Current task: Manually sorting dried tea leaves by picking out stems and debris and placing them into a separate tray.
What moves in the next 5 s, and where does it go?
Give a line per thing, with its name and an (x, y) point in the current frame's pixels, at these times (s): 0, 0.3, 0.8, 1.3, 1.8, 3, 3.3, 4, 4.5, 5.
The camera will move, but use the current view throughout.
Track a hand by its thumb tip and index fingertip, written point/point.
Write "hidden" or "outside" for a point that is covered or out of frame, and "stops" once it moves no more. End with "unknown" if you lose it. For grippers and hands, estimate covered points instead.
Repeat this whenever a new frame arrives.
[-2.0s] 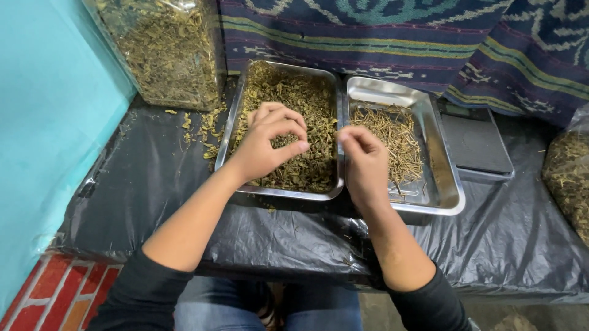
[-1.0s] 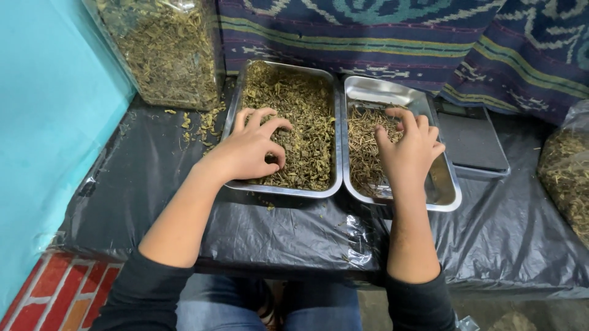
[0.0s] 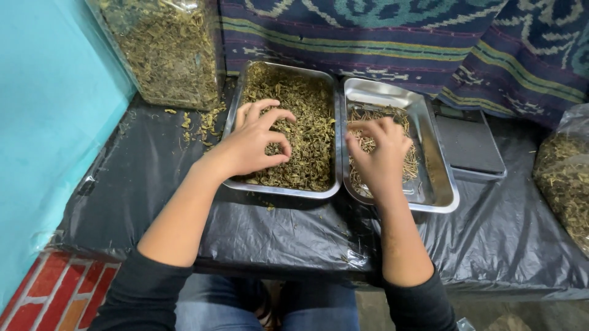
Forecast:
thin tea stem: (291, 156) (305, 154) hidden hidden hidden hidden hidden hidden hidden hidden
left hand: (286, 161)/(283, 160) (303, 156)/(298, 153) (270, 162)/(270, 158) (290, 135)/(283, 135) (273, 145)/(264, 144) (258, 135)/(252, 133) (292, 154)/(292, 147) (299, 152)/(295, 147) (289, 145)/(298, 147) (279, 132)/(282, 132)
right hand: (348, 136)/(349, 129) (308, 159)/(308, 153) (387, 136)/(393, 122) (368, 134)/(375, 120) (366, 132)/(372, 119) (384, 138)/(389, 131) (358, 143)/(364, 128) (355, 141)/(358, 132) stops

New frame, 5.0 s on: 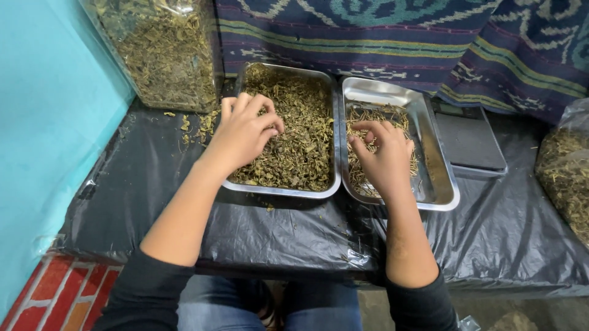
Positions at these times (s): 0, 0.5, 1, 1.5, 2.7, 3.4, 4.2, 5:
thin tea stem: hidden hidden hidden (265, 136) (326, 150) hidden hidden hidden
left hand: (276, 132)/(279, 133) (277, 161)/(275, 162) (302, 153)/(289, 155) (261, 135)/(259, 133) (310, 156)/(301, 149) (296, 154)/(288, 158) (304, 145)/(298, 158) (311, 148)/(309, 149)
right hand: (352, 140)/(353, 131) (351, 141)/(353, 131) (316, 158)/(314, 145) (389, 141)/(384, 140) (324, 155)/(325, 153) (389, 132)/(399, 111) (314, 152)/(315, 150) (312, 158)/(317, 159)

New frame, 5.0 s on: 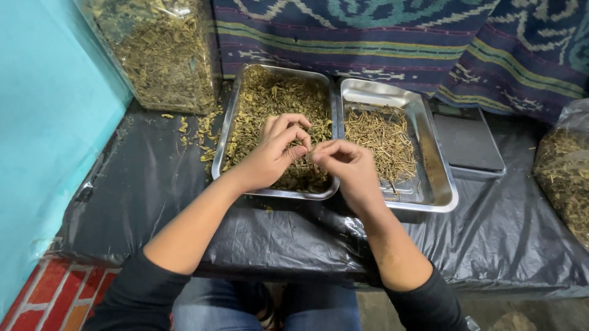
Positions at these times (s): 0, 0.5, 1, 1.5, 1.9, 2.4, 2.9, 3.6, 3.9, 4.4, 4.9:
pinch of dried tea leaves: hidden hidden hidden hidden hidden hidden hidden hidden (307, 173) (305, 154) (230, 75)
left hand: (309, 149)/(308, 150) (302, 184)/(310, 184) (280, 146)/(281, 146) (279, 182)/(285, 165) (274, 136)/(275, 129) (291, 154)/(299, 149) (308, 167)/(307, 165) (310, 181)/(311, 168) (305, 178)/(310, 169) (312, 162)/(317, 152) (231, 74)/(231, 60)
right hand: (310, 159)/(315, 160) (377, 154)/(366, 134) (363, 148)/(358, 136) (355, 147)/(352, 138) (352, 145)/(351, 138) (353, 147)/(350, 138) (348, 148)/(348, 139) stops

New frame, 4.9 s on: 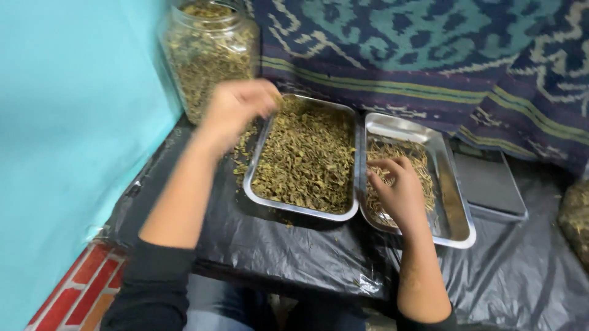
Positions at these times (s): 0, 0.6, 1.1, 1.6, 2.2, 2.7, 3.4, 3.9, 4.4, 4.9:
pinch of dried tea leaves: hidden hidden hidden hidden (347, 163) (333, 142) hidden hidden hidden hidden
left hand: (276, 103)/(277, 91) (238, 19)/(246, 22) (330, 175)/(336, 163) (338, 156)/(342, 150) (346, 168)/(342, 160) (341, 145)/(341, 139) outside unknown
right hand: (368, 175)/(368, 165) (367, 176)/(368, 166) (380, 168)/(379, 157) (376, 168)/(375, 159) (372, 169)/(374, 158) (371, 170)/(374, 158) (365, 171)/(368, 158) (365, 170)/(367, 158) (366, 168)/(368, 156) (371, 166)/(373, 154)

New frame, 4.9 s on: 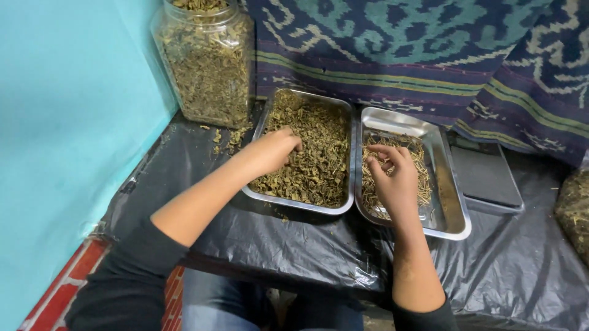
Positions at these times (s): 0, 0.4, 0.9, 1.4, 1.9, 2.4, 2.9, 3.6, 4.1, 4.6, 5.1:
pinch of dried tea leaves: hidden hidden hidden (305, 161) (304, 140) (303, 92) outside hidden hidden hidden hidden
left hand: (285, 161)/(298, 145) (281, 143)/(297, 130) (284, 157)/(289, 152) (300, 167)/(312, 155) (306, 150)/(313, 140) (301, 100)/(311, 96) outside outside (266, 39)/(263, 53) (298, 159)/(308, 150) (291, 182)/(304, 162)

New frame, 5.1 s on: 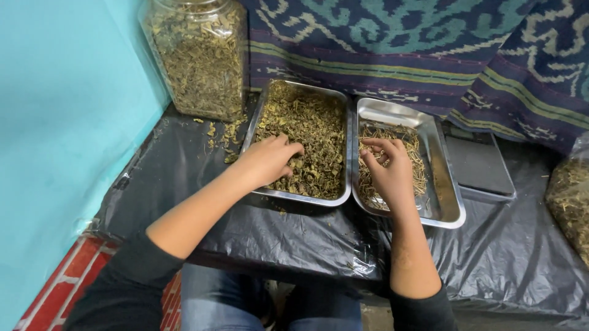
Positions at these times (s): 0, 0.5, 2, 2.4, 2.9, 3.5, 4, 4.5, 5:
pinch of dried tea leaves: hidden (298, 151) outside hidden hidden hidden hidden hidden hidden
left hand: (287, 173)/(299, 152) (295, 160)/(303, 144) outside outside outside outside outside (302, 156)/(314, 146) (315, 161)/(339, 162)

